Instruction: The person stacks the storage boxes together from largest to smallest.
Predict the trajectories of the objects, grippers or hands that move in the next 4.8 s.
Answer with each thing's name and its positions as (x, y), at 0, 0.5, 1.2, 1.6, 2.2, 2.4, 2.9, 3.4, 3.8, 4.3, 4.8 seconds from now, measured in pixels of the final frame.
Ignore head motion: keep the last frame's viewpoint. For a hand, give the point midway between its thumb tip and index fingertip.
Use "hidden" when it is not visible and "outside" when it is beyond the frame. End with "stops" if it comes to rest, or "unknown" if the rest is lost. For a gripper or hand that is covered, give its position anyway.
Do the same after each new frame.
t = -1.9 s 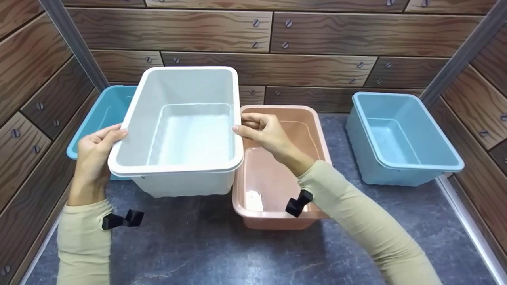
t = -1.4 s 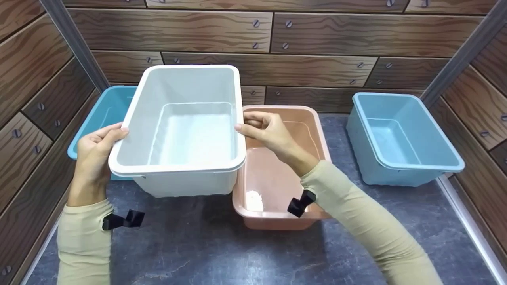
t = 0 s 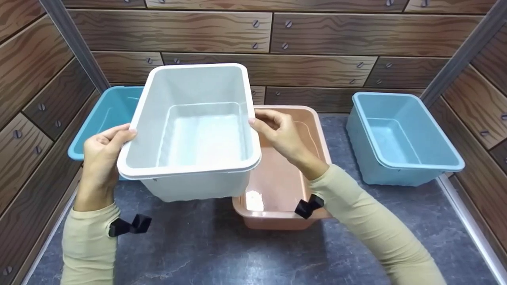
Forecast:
white plastic storage box: (193, 131) (197, 131) (203, 130) (206, 130) (211, 130) (215, 130) (220, 131) (228, 131) (233, 132) (239, 132) (245, 131)
left hand: (147, 132) (151, 132) (155, 131) (159, 131) (164, 131) (167, 131) (173, 132) (181, 132) (185, 132) (190, 133) (196, 133)
right hand: (258, 122) (262, 121) (267, 120) (270, 120) (275, 120) (278, 120) (284, 121) (291, 121) (296, 121) (301, 120) (308, 119)

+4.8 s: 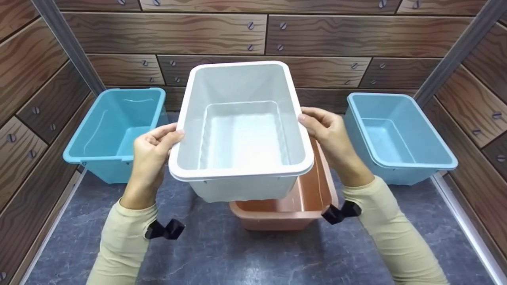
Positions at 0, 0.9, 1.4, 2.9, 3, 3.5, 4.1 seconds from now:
white plastic storage box: (241, 131) (248, 133) (254, 133) (269, 133) (270, 133) (275, 134) (280, 136)
left hand: (192, 135) (199, 135) (205, 135) (222, 136) (223, 135) (227, 137) (234, 137)
right hand: (303, 120) (310, 118) (313, 119) (329, 121) (329, 121) (333, 121) (338, 123)

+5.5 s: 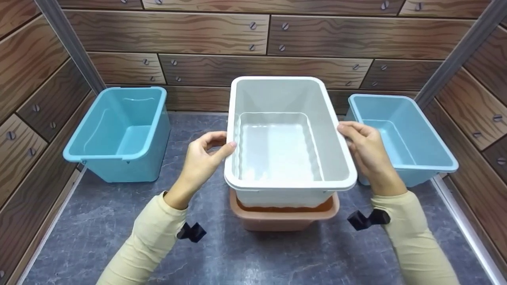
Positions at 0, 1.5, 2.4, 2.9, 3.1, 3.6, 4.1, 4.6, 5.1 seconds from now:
white plastic storage box: (286, 142) (287, 147) (285, 150) (285, 151) (285, 151) (286, 153) stops
left hand: (242, 144) (245, 151) (246, 155) (246, 156) (246, 157) (246, 160) (246, 162) (246, 164) (246, 166)
right hand: (341, 130) (339, 139) (338, 144) (337, 146) (337, 146) (336, 148) (335, 150) stops

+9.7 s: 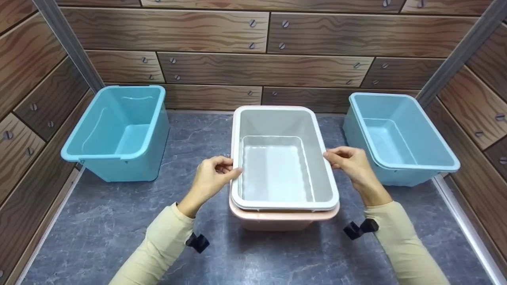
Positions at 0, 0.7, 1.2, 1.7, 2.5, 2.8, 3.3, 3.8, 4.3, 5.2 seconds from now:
left hand: (246, 171) (244, 171) (243, 170) (243, 170) (237, 169) (235, 167) (238, 166) (251, 171) (266, 180) (300, 200)
right hand: (328, 157) (327, 159) (327, 159) (327, 159) (325, 160) (331, 162) (353, 160) (371, 156) (382, 156) (380, 159)

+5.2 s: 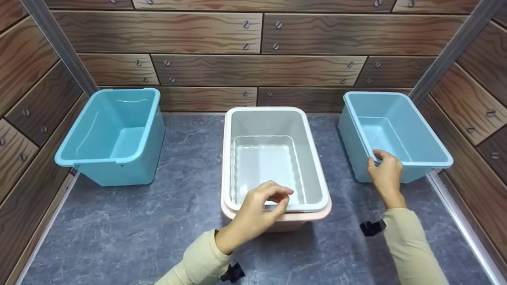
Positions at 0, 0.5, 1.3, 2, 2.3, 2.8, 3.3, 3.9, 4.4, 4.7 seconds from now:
light blue plastic storage box: (391, 136) (388, 137) (380, 140) (380, 140) (380, 141) (376, 143) (372, 144) (367, 145) stops
left hand: (297, 200) (311, 209) (341, 235) (349, 239) (346, 234) (350, 222) (349, 215) (349, 216) (347, 210) (344, 201)
right hand: (375, 157) (372, 158) (364, 162) (363, 161) (361, 162) (358, 164) (354, 166) (358, 167) (351, 176) (347, 179)

